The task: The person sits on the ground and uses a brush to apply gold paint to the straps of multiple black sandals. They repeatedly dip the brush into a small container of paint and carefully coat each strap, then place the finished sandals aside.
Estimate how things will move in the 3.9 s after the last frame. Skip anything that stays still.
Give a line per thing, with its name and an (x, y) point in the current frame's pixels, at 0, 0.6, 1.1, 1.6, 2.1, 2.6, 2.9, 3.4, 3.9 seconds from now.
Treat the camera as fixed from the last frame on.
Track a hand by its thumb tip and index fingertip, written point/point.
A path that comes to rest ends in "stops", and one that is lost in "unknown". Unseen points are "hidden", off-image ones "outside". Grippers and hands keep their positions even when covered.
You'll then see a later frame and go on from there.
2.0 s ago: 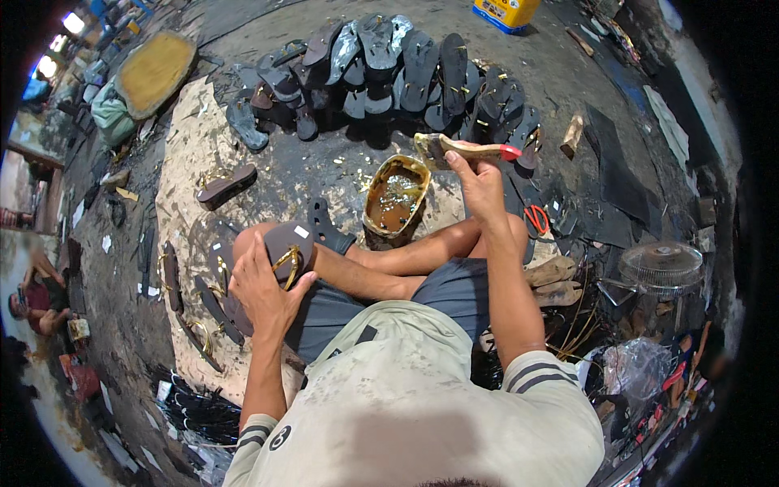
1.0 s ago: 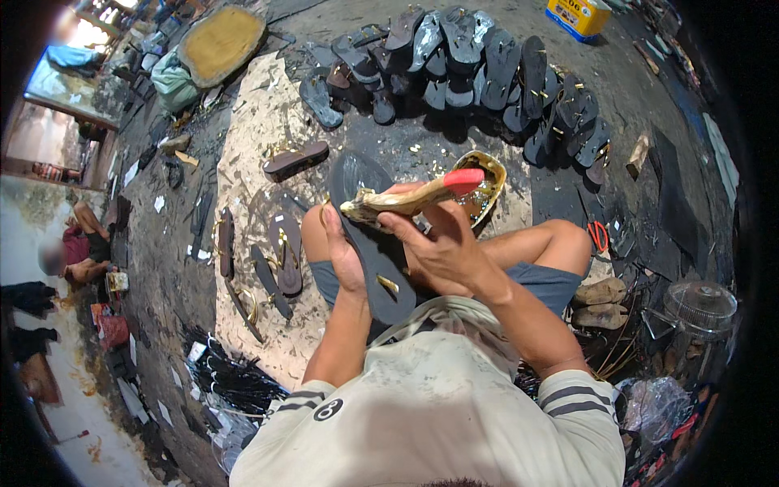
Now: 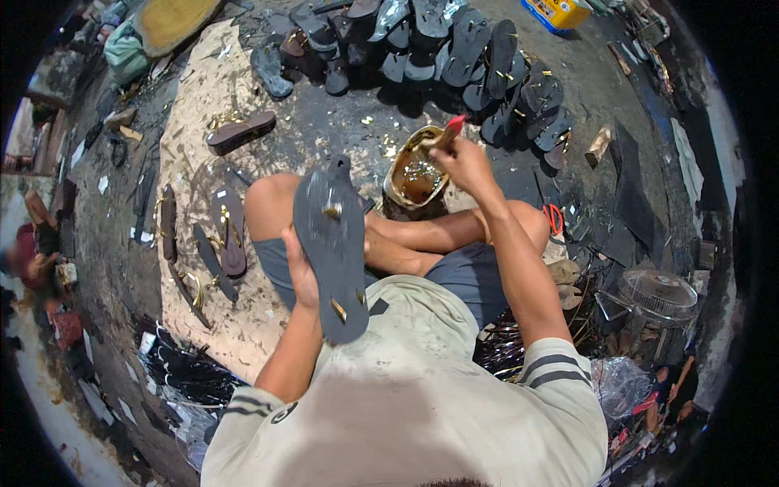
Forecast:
wooden brush with red handle tip: (443, 138) (517, 131) (391, 195) (372, 122) (366, 180) (532, 143) (543, 145) (525, 138) (448, 150)
dark sandal with gold straps: (332, 250) (318, 197) (307, 128) (336, 153) (284, 126) outside (290, 21) stops
dark sandal with gold straps: (241, 130) (241, 130) (241, 130) (241, 130) (241, 130) (241, 130) (241, 130) (238, 136) (198, 130)
left hand: (277, 230)/(339, 202) (286, 186)/(334, 172) (272, 123)/(335, 104) (284, 138)/(336, 120) (244, 112)/(293, 99) outside (304, 14)/(315, 20) (205, 119)/(207, 136) (185, 123)/(175, 121)
right hand: (428, 150)/(435, 146) (498, 138)/(504, 140) (358, 218)/(359, 195) (353, 177)/(345, 153) (347, 204)/(344, 177) (515, 144)/(520, 130) (532, 147)/(528, 153) (508, 136)/(509, 129) (443, 163)/(448, 154)

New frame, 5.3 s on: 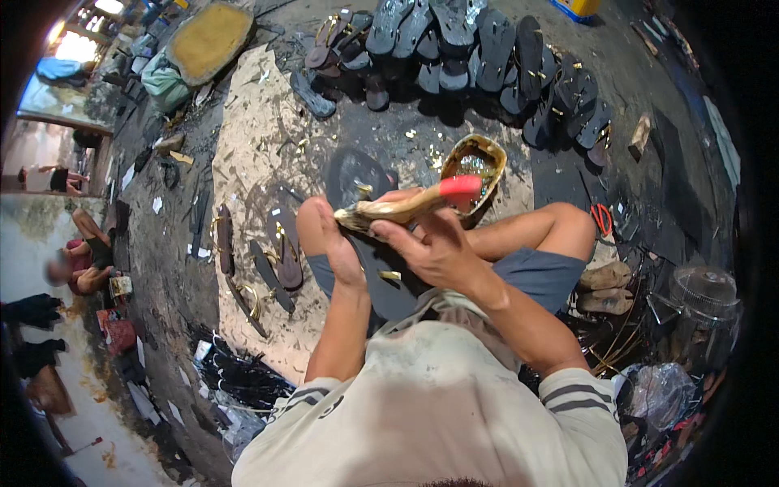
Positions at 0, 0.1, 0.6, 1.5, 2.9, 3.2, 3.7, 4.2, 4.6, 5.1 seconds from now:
wooden brush with red handle tip: (408, 206) (419, 142) (487, 136) (477, 148) (543, 128) (566, 122) (547, 128) (491, 128) (593, 105) (406, 133)
dark sandal with gold straps: (375, 237) (384, 238) (404, 258) (360, 142) (332, 93) (331, 100) (340, 102) (349, 105) stops
dark sandal with gold straps: (246, 306) (246, 306) (246, 306) (246, 306) (246, 306) (246, 306) (244, 304) (307, 253) (315, 221) (377, 231)
left hand: (313, 206)/(367, 175) (319, 204)/(369, 175) (349, 228)/(397, 201) (315, 145)/(362, 125) (320, 92)/(343, 95) (312, 106)/(322, 109) (234, 308)/(223, 307) (283, 255)/(286, 230) (333, 224)/(287, 197) (315, 195)/(365, 166)
right hand: (383, 209)/(385, 183) (400, 192)/(395, 171) (462, 161)/(465, 154) (452, 157)/(456, 143) (523, 137)/(525, 124) (554, 126)/(552, 128) (525, 136)/(524, 135) (486, 139)/(490, 129) (574, 104)/(573, 98) (381, 177)/(382, 155)

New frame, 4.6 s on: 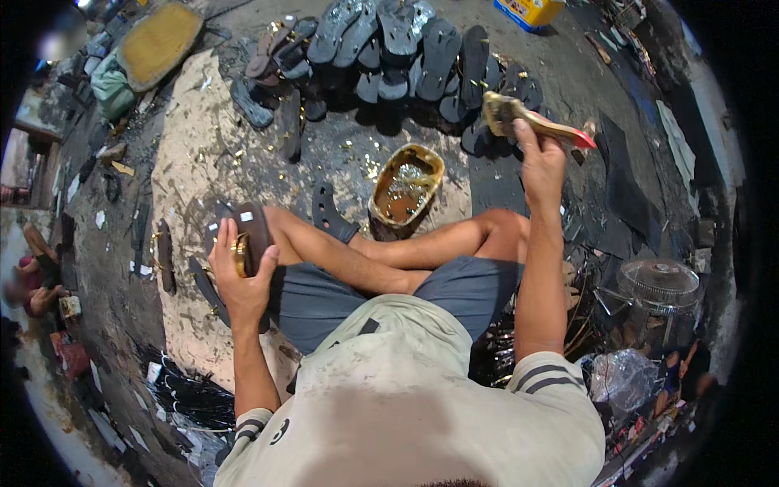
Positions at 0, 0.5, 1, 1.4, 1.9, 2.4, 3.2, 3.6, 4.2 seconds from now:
wooden brush with red handle tip: (538, 124) (341, 160) (346, 164) (339, 162) (405, 174) (478, 129) (344, 142) (358, 185) (511, 144)
dark sandal with gold straps: (251, 250) (310, 265) (309, 260) (313, 249) (328, 301) (302, 181) (319, 181) (303, 165) (293, 39)
left hand: (269, 251)/(224, 223) (250, 226)/(299, 194) (249, 230)/(300, 194) (256, 217)/(306, 184) (273, 304)/(332, 272) (272, 179)/(315, 163) (275, 169)/(319, 149) (272, 163)/(319, 150) (234, 72)/(245, 75)
right hand: (519, 124)/(517, 118) (314, 206)/(316, 183) (317, 206)/(318, 182) (324, 183)/(325, 161) (409, 182)/(415, 171) (447, 141)/(445, 143) (325, 204)/(315, 184) (338, 206)/(337, 182) (493, 148)/(495, 138)

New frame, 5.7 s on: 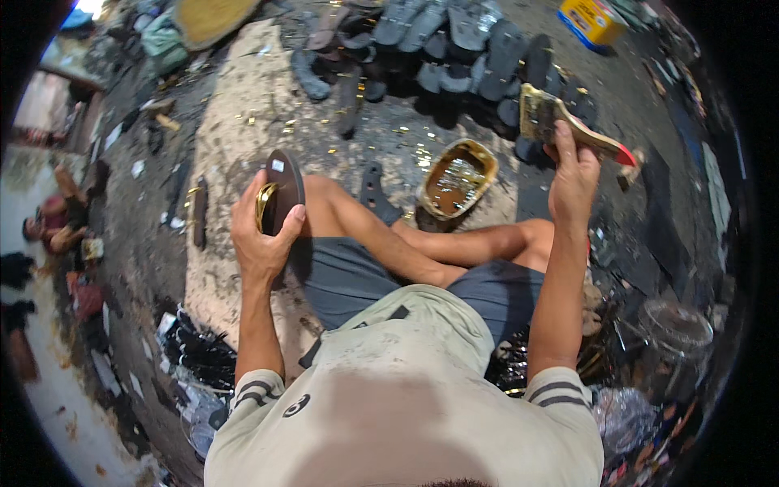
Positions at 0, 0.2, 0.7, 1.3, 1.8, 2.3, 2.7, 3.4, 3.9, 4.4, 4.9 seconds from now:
wooden brush with red handle tip: (572, 127) (436, 139) (419, 136) (390, 177) (463, 151) (521, 167) (450, 155) (408, 192) (409, 144) (552, 145) (465, 159)
dark sandal with gold straps: (281, 207) (307, 220) (340, 237) (345, 221) (357, 258) (371, 225) (379, 155) (349, 144) (363, 144) (363, 88) (363, 88)
left hand: (297, 209)/(264, 179) (258, 205)/(290, 180) (282, 218)/(327, 189) (280, 198)/(322, 168) (302, 229)/(355, 210) (334, 216)/(383, 221) (330, 137)/(377, 126) (315, 139)/(365, 130) (318, 129)/(363, 120) (299, 35)/(296, 39) (235, 212)/(230, 205)
right hand: (561, 127)/(553, 118) (412, 153)/(410, 140) (376, 158)/(380, 135) (361, 188)/(362, 167) (454, 167)/(457, 158) (516, 166)/(522, 161) (409, 182)/(418, 159) (380, 209)/(376, 188) (389, 198)/(388, 169) (530, 144)/(533, 133) (468, 171)/(472, 160)

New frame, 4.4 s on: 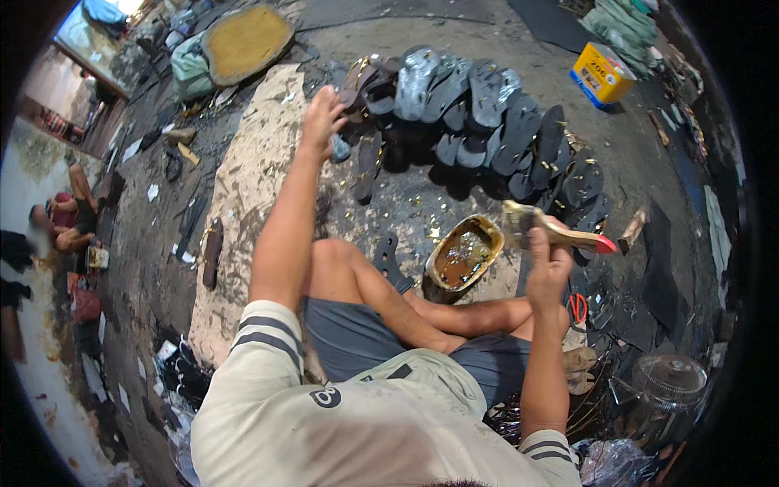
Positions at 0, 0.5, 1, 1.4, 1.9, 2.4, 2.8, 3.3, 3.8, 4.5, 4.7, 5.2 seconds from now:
wooden brush with red handle tip: (557, 231) (475, 232) (539, 239) (595, 233) (430, 235) (403, 282) (430, 229) (473, 225) (515, 232) (435, 308) (419, 281) (414, 228)
dark sandal with gold straps: (272, 283) (270, 281) (329, 295) (327, 319) (380, 329) (364, 314) (378, 327) (383, 338) (386, 325) (388, 242) (399, 247) (382, 252)
left hand: (325, 96)/(321, 97) (249, 263)/(244, 254) (315, 292)/(293, 264) (301, 286)/(317, 258) (327, 282)/(370, 252) (305, 271)/(360, 247) (313, 274)/(366, 254) (334, 292)/(390, 289) (341, 309)/(385, 302) (342, 205)/(400, 208) (360, 221)/(404, 218) (337, 219)/(382, 219)
right hand: (537, 231)/(541, 218) (476, 244)/(480, 233) (534, 249)/(541, 242) (579, 231)/(572, 218) (404, 250)/(410, 227) (381, 295)/(384, 274) (400, 256)/(407, 234) (458, 241)/(462, 228) (511, 247)/(521, 240) (405, 309)/(412, 288) (392, 302)/(398, 285) (388, 256)/(386, 242)

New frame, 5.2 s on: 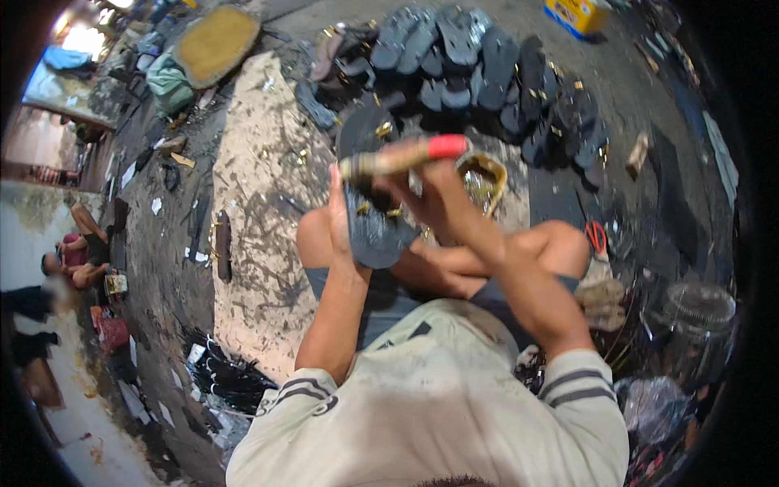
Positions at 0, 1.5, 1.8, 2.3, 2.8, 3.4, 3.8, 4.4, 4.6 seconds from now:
wooden brush with red handle tip: (402, 158) (490, 166) (522, 179) (425, 177) (428, 197) (494, 155) (541, 150) (409, 177) (423, 168)
dark sandal with gold straps: (374, 186) (365, 93) stops
dark sandal with gold straps: (223, 246) (300, 259) (323, 245) (388, 265) (383, 258) (381, 298) (375, 180) (394, 179) (389, 183)
left hand: (327, 168)/(371, 160) (281, 254)/(283, 255) (339, 250)/(306, 213) (332, 219)/(375, 196) (334, 220)/(383, 193) (346, 301)/(389, 276) (337, 176)/(385, 162) (346, 172)/(391, 159) (342, 164)/(389, 153)
right hand: (382, 191)/(377, 177) (483, 176)/(489, 170) (533, 177)/(538, 173) (393, 194)/(399, 174) (395, 212)/(400, 188) (491, 168)/(498, 162) (508, 155)/(506, 150) (396, 213)/(389, 194) (402, 203)/(387, 191)

